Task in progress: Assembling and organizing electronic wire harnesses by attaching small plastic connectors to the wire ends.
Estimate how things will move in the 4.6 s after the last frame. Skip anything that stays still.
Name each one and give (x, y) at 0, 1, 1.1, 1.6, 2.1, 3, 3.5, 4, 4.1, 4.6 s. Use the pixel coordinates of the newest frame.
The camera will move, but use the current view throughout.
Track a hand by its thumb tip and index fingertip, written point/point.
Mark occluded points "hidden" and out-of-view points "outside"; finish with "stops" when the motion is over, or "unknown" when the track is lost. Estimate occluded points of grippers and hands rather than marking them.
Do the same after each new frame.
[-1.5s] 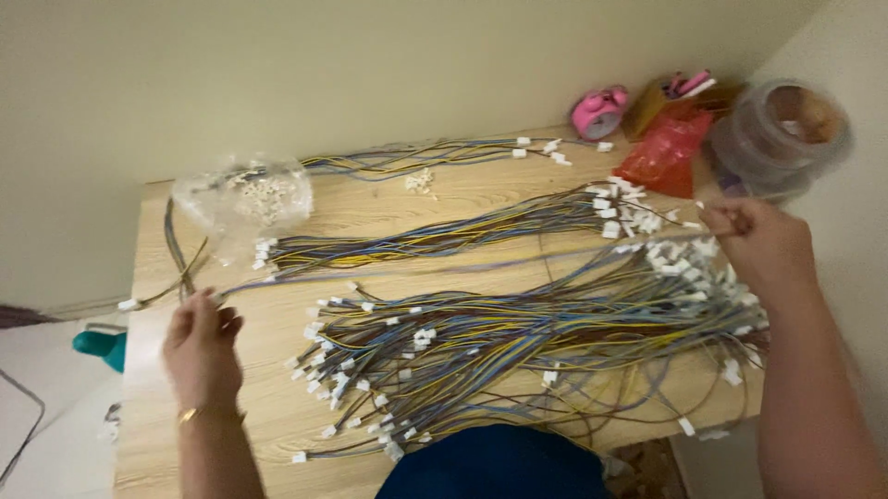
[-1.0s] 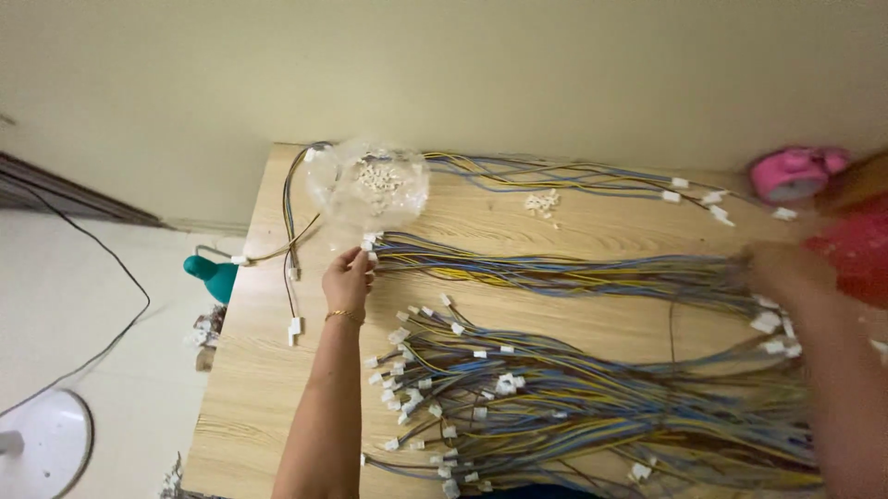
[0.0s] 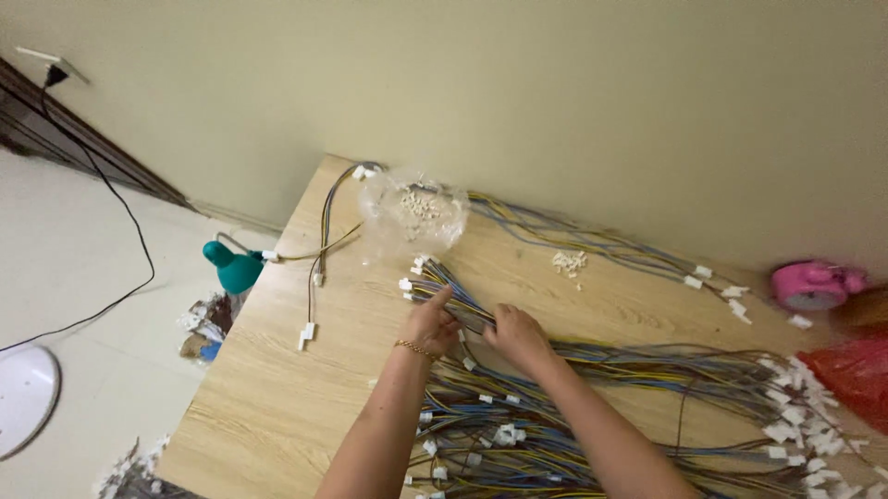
bundle of wire harnesses with white connectors: (597, 362) (595, 366) (596, 366) (734, 430) outside outside outside outside outside outside
left hand: (449, 286)/(454, 297) (459, 267)/(460, 283) (461, 265)/(463, 272) (564, 366)/(575, 357) (603, 452)/(619, 424) (632, 478)/(637, 469) (630, 484)/(656, 453) outside/(660, 449) outside/(654, 462) (644, 492)/(665, 464)
right hand: (487, 329)/(499, 318) (493, 333)/(500, 318) (493, 334)/(498, 317) (600, 377)/(611, 334) outside/(672, 485) outside outside outside outside/(666, 485) outside

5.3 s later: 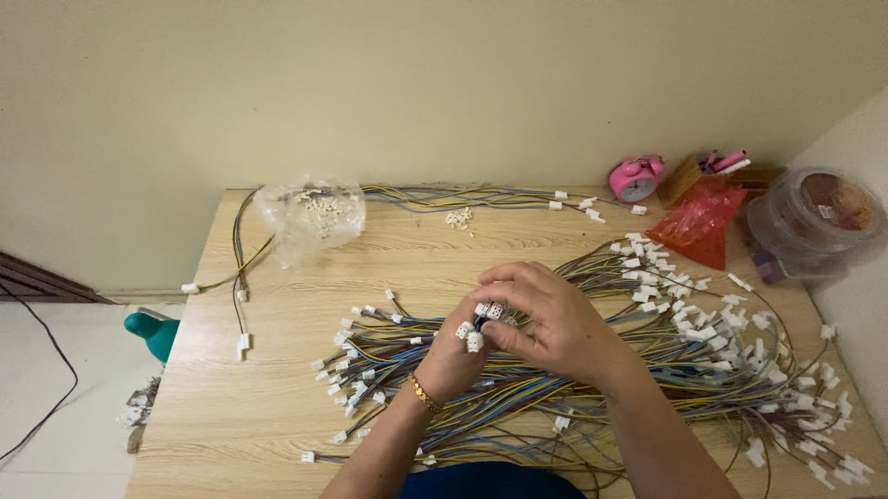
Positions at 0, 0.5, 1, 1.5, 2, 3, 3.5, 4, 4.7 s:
bundle of wire harnesses with white connectors: (572, 274) (569, 279) (560, 285) (516, 314) (520, 300) (550, 292) (474, 244) (474, 249) (498, 281)
blue and brown wire harness: hidden hidden hidden hidden (511, 331) (547, 303) (811, 181) hidden hidden
left hand: (496, 327)/(502, 297) (497, 312)/(504, 287) (486, 310)/(491, 318) (453, 287)/(460, 283) (425, 284)/(439, 247) (480, 247)/(479, 209) (405, 176)/(400, 147) (397, 183)/(394, 168) (467, 282)/(468, 286)
right hand: (487, 333)/(477, 297) (477, 316)/(475, 289) (464, 304)/(494, 220) (433, 271)/(432, 234) (481, 204)/(494, 174) (473, 276)/(475, 266) outside unknown

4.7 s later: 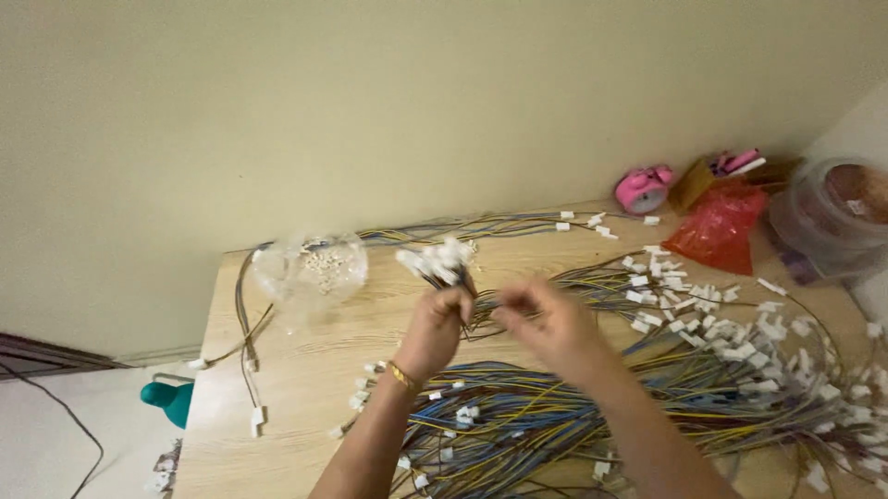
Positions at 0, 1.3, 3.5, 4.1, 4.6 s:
bundle of wire harnesses with white connectors: (493, 308) (564, 284) (505, 321) stops
left hand: (461, 311)/(462, 318) (496, 355)/(512, 365) (457, 380)/(461, 376) (461, 373)/(470, 368) (459, 373)/(469, 384)
right hand: (487, 330)/(491, 304) (492, 332)/(476, 307) (751, 206)/(757, 207) (563, 232)/(562, 231) (570, 243)/(572, 240)

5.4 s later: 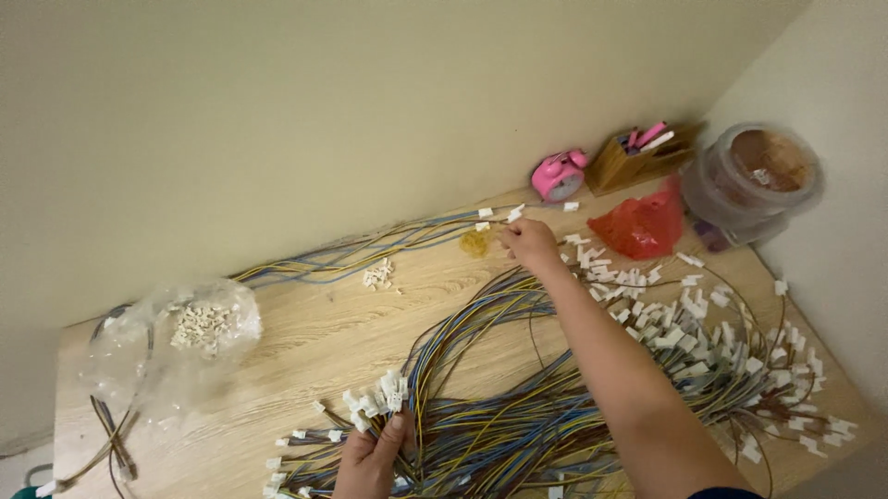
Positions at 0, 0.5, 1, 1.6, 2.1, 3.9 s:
bundle of wire harnesses with white connectors: (433, 347) (437, 343) (433, 377) (454, 390) (449, 411) (456, 396)
single yellow rubber band: (501, 236) (449, 283) (398, 381) (380, 416) (379, 368) hidden
left hand: (397, 414)/(408, 420) (394, 381)/(402, 383) (386, 382)/(399, 375) (390, 358)/(375, 335) (390, 359)/(394, 341) (436, 389)/(436, 369)
right hand: (499, 234)/(506, 237) (447, 274)/(452, 276) (409, 378)/(410, 382) (398, 444)/(374, 437) (474, 329)/(421, 317) (356, 455)/(341, 393)

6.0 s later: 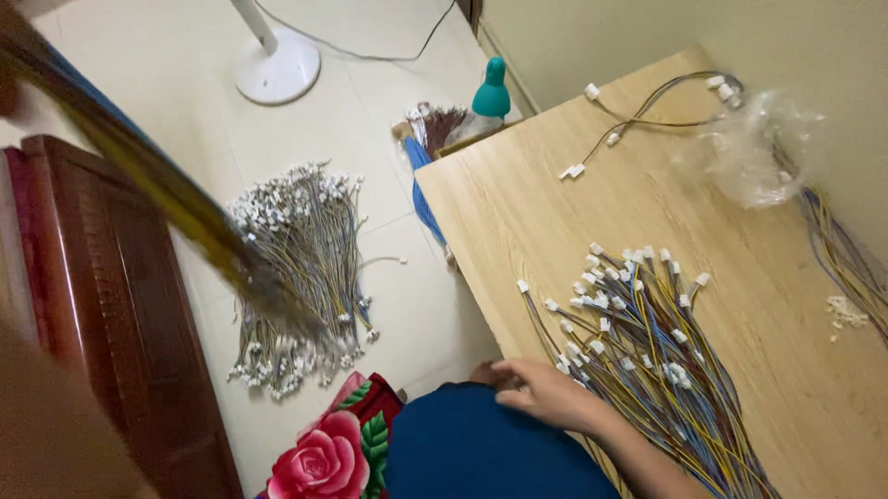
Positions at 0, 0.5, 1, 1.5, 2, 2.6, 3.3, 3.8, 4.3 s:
bundle of wire harnesses with white connectors: hidden (223, 124) (327, 219) hidden hidden hidden hidden hidden hidden
right hand: (498, 402)/(494, 371) (534, 415)/(530, 401) (532, 409)/(527, 402) (538, 414)/(530, 407) outside outside (676, 495)/(669, 483) (660, 491)/(653, 478) (657, 490)/(649, 477)

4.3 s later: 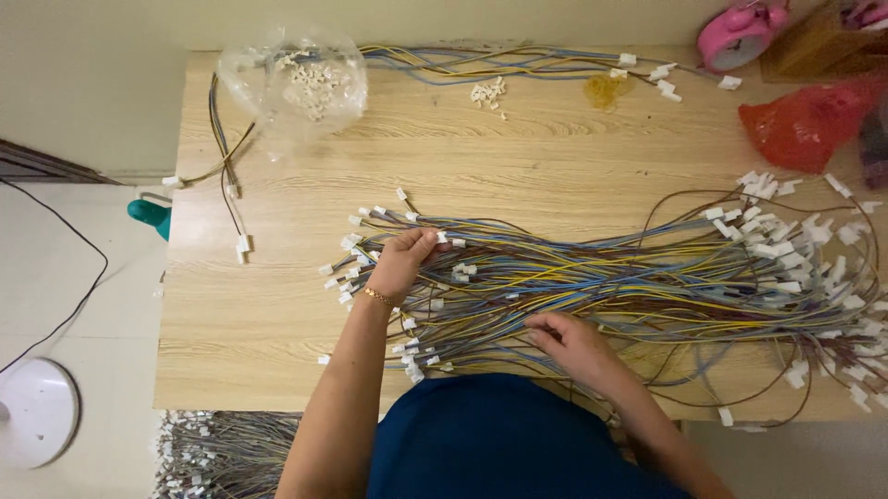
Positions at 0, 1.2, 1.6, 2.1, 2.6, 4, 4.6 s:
yellow and brown wire harness: hidden (599, 314) (599, 325) (597, 332) (602, 333) hidden hidden
left hand: (433, 233)/(443, 239) (451, 312)/(460, 297) (446, 313)/(454, 303) (442, 312)/(450, 302) (442, 322)/(449, 319) (383, 267)/(374, 249) (369, 261)/(362, 250)
right hand: (532, 335)/(527, 326) (507, 313)/(506, 305) (505, 328)/(507, 321) (505, 333)/(506, 320) (510, 333)/(511, 322) (511, 345)/(511, 337) (510, 269)/(517, 236)

